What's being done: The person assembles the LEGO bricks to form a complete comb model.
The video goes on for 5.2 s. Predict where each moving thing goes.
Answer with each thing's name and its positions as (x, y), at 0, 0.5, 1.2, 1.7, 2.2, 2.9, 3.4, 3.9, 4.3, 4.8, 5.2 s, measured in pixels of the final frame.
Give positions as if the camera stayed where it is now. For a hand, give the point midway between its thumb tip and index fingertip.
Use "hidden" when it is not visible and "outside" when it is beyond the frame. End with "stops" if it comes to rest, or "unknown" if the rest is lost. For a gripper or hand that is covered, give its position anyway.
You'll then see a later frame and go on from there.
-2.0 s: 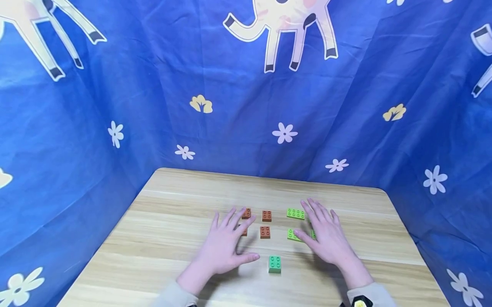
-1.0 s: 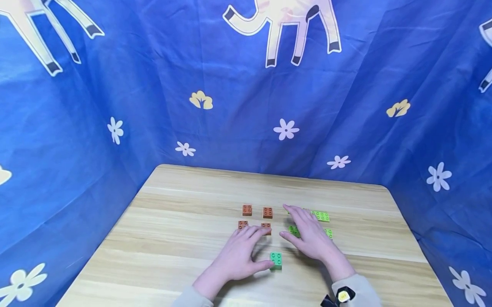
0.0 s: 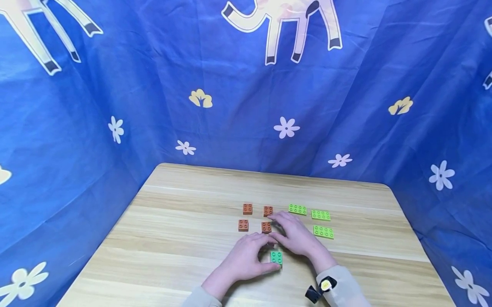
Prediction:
brown square brick: (266, 228) (266, 228) (267, 227) (269, 225) (274, 226) (279, 234) (278, 246) (277, 250) stops
right hand: (256, 226) (252, 228) (252, 228) (255, 226) (258, 227) (263, 237) (262, 249) (261, 254) stops

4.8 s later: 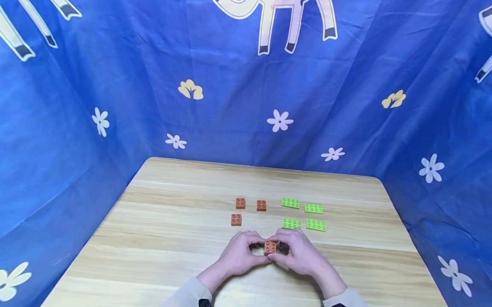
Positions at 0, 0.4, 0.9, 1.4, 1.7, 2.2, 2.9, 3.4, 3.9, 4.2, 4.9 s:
right hand: (254, 252) (253, 253) (252, 252) (251, 252) (251, 252) (251, 253) (256, 249) (267, 246) (279, 235) (286, 230) (299, 223)

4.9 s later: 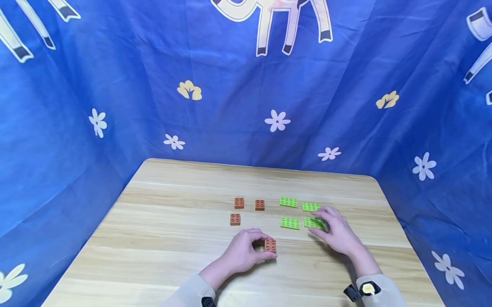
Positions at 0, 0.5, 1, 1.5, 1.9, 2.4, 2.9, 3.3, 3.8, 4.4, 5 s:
lime green rectangular plate: (314, 223) (314, 223) (314, 224) (314, 219) (308, 219) (297, 227) (288, 236) (280, 243) (277, 243) stops
right hand: (298, 222) (301, 222) (301, 225) (302, 219) (296, 219) (285, 227) (273, 238) (266, 245) (263, 246) stops

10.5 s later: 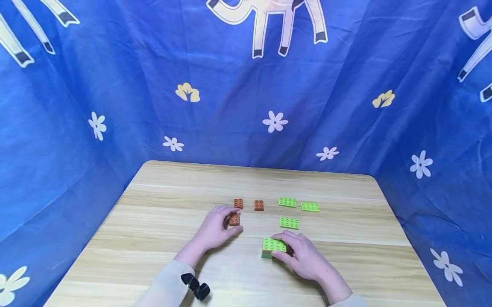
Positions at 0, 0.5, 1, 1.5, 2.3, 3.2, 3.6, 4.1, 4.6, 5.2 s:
brown square brick: (234, 220) (234, 219) (235, 219) (247, 227) (267, 239) stops
left hand: (228, 219) (225, 221) (226, 221) (239, 230) (261, 244) stops

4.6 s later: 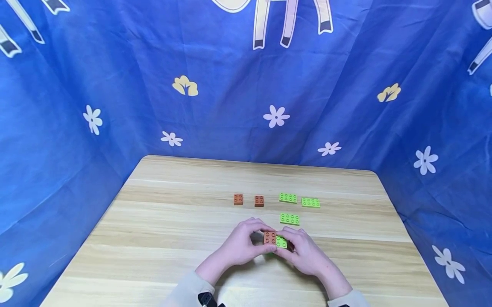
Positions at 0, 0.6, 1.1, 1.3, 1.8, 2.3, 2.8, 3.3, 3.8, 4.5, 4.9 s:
right hand: (258, 244) (258, 244) (258, 244) (258, 245) (265, 244) (276, 228) (280, 218) (277, 218) (277, 220) (280, 218) (281, 215)

